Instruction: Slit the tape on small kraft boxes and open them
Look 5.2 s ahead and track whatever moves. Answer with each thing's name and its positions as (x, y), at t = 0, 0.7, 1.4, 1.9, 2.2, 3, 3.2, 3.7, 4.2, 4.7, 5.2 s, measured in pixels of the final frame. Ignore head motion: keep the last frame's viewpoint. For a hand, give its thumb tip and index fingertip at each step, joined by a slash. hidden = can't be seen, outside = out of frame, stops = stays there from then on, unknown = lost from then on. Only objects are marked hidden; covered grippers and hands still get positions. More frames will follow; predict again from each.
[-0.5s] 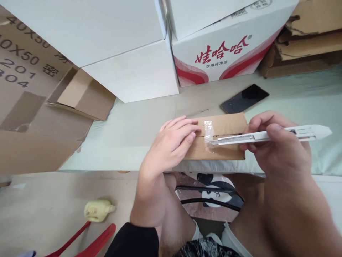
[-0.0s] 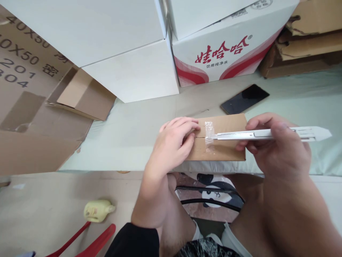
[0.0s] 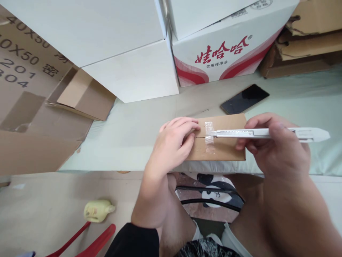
white utility knife: (270, 133) (268, 133) (270, 139) (266, 142) (265, 146) (260, 159) (259, 160) (260, 159) (260, 158) (260, 157) (262, 156)
right hand: (263, 120)/(248, 130) (259, 122)/(247, 129) (238, 131)/(241, 137) (236, 137)/(237, 139) (234, 139)/(236, 142) (232, 152)/(237, 152) (232, 151)/(236, 152) (233, 148)/(238, 151) (233, 147)/(239, 152) (235, 146)/(239, 150) (232, 147)/(239, 150)

